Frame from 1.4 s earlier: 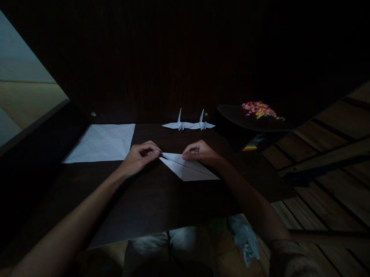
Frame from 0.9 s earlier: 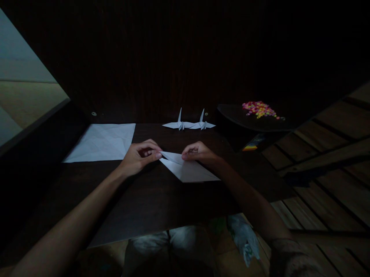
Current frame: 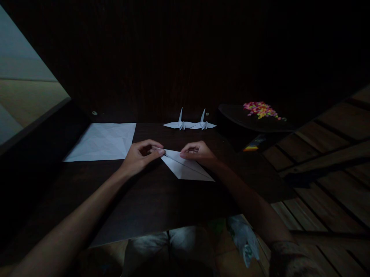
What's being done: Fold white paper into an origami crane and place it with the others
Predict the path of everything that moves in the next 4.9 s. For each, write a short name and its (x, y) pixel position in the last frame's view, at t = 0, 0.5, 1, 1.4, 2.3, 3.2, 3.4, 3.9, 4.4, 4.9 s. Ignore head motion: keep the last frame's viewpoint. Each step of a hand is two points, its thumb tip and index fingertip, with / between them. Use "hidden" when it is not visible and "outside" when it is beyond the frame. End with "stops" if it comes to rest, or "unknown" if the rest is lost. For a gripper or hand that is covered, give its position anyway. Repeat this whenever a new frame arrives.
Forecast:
partly folded white origami paper: (182, 165) (178, 165) (178, 160) (178, 159) (179, 158) (178, 160) (177, 160) (177, 161) (176, 164) (174, 162)
left hand: (165, 152)/(163, 149) (165, 151)/(161, 145) (164, 148)/(159, 141) (161, 147)/(158, 142) (159, 147)/(157, 146) (158, 146)/(157, 147) (162, 148)/(160, 150) (161, 147)/(159, 150) (163, 150)/(161, 150) (166, 154)/(164, 154)

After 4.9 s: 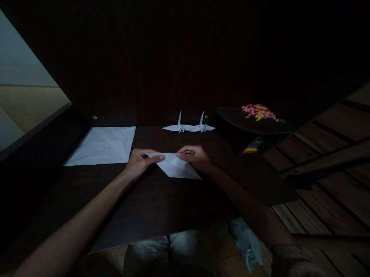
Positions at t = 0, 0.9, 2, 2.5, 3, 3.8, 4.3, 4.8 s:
partly folded white origami paper: (173, 165) (175, 161) (176, 153) (175, 153) (172, 144) (173, 141) stops
left hand: (165, 157)/(163, 157) (163, 163)/(163, 164) (172, 169)/(168, 175) (170, 164)/(167, 173) (172, 161)/(169, 170) (175, 167)/(170, 174) (175, 170)/(169, 177) (175, 172)/(168, 176)
right hand: (177, 156)/(177, 156) (207, 128)/(190, 140) (182, 149)/(182, 145) (182, 149)/(182, 144) (176, 159)/(179, 152) (176, 155)/(182, 151) (175, 156)/(181, 153) (181, 147)/(182, 149)

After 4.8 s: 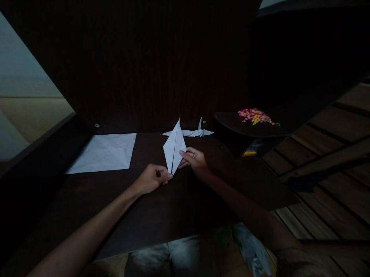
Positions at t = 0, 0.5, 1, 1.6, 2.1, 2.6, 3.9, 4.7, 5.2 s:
partly folded white origami paper: (175, 147) (178, 146) (177, 147) (172, 152) (168, 163) (167, 176) (170, 198) (167, 170) (171, 171)
left hand: (175, 177)/(169, 182) (175, 176)/(169, 180) (167, 160)/(169, 172) (170, 165)/(165, 172) (167, 163)/(164, 165) (170, 171)/(171, 171) (179, 182)/(167, 187) (166, 159)/(166, 160) (172, 169)/(173, 169)
right hand: (180, 153)/(181, 154) (182, 151)/(184, 152) (181, 152)/(183, 153) (172, 163)/(175, 165) (173, 162)/(174, 167) (171, 172)/(176, 173) (173, 166)/(177, 169) (172, 166)/(178, 172) (174, 161)/(178, 166)

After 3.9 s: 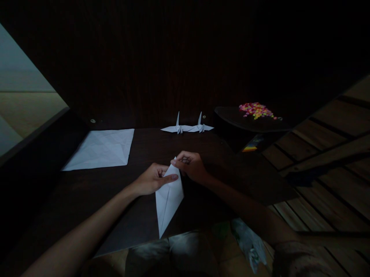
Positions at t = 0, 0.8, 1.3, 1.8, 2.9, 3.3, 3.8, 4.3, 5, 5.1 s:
partly folded white origami paper: (169, 195) (166, 167) (171, 167) (173, 173) (169, 156) (167, 177) (169, 184) (168, 186) (166, 157) (167, 157)
left hand: (178, 178)/(166, 184) (165, 155)/(165, 156) (172, 166)/(172, 165) (170, 160)/(170, 162) (167, 155)/(168, 155) (165, 165)/(165, 169) (174, 172)/(173, 176) (178, 185)/(175, 181) (160, 149)/(163, 155) (161, 151)/(162, 156)
right hand: (172, 162)/(176, 165) (172, 162)/(177, 168) (174, 157)/(178, 162) (171, 163)/(179, 166) (171, 170)/(166, 161) (177, 154)/(175, 152) (177, 155)/(179, 159) (177, 155)/(176, 155) (172, 160)/(175, 163) (173, 159)/(176, 164)

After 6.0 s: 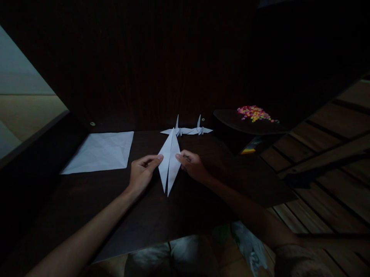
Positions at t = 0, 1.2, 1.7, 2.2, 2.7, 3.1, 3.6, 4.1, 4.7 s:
partly folded white origami paper: (169, 161) (166, 163) (165, 165) (168, 171) (163, 175) (163, 176) (164, 177) (170, 162) (169, 164)
left hand: (163, 158)/(163, 158) (165, 160)/(164, 161) (168, 162)/(167, 160) (173, 166)/(171, 164) (164, 159)/(161, 165) (162, 159)/(159, 164) (168, 163)/(164, 166) (167, 161)/(159, 153) (165, 161)/(161, 163)
right hand: (177, 156)/(180, 164) (177, 155)/(173, 153) (174, 165)/(172, 160) (171, 175)/(173, 169) (169, 180)/(173, 181) (169, 182)/(177, 181) (166, 174)/(171, 175) (174, 158)/(177, 163) (172, 162)/(178, 158)

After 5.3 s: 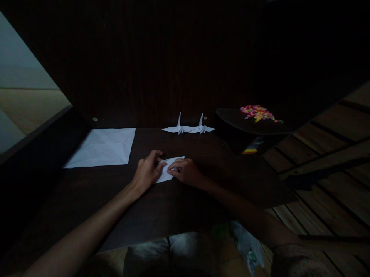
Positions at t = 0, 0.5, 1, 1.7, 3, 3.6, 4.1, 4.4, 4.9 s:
left hand: (165, 164)/(165, 156) (165, 166)/(169, 158) (166, 169)/(167, 169) (164, 170)/(163, 170) (164, 172)/(167, 168) (166, 178)/(168, 180) (166, 176)/(170, 174) (164, 173)/(166, 172) (164, 170)/(163, 171)
right hand: (168, 173)/(168, 172) (168, 172)/(164, 162) (168, 172)/(167, 167) (169, 173)/(168, 168) (170, 171)/(169, 169) (178, 178)/(174, 178) (177, 175)/(174, 174) (177, 170)/(176, 171) (177, 170)/(179, 169)

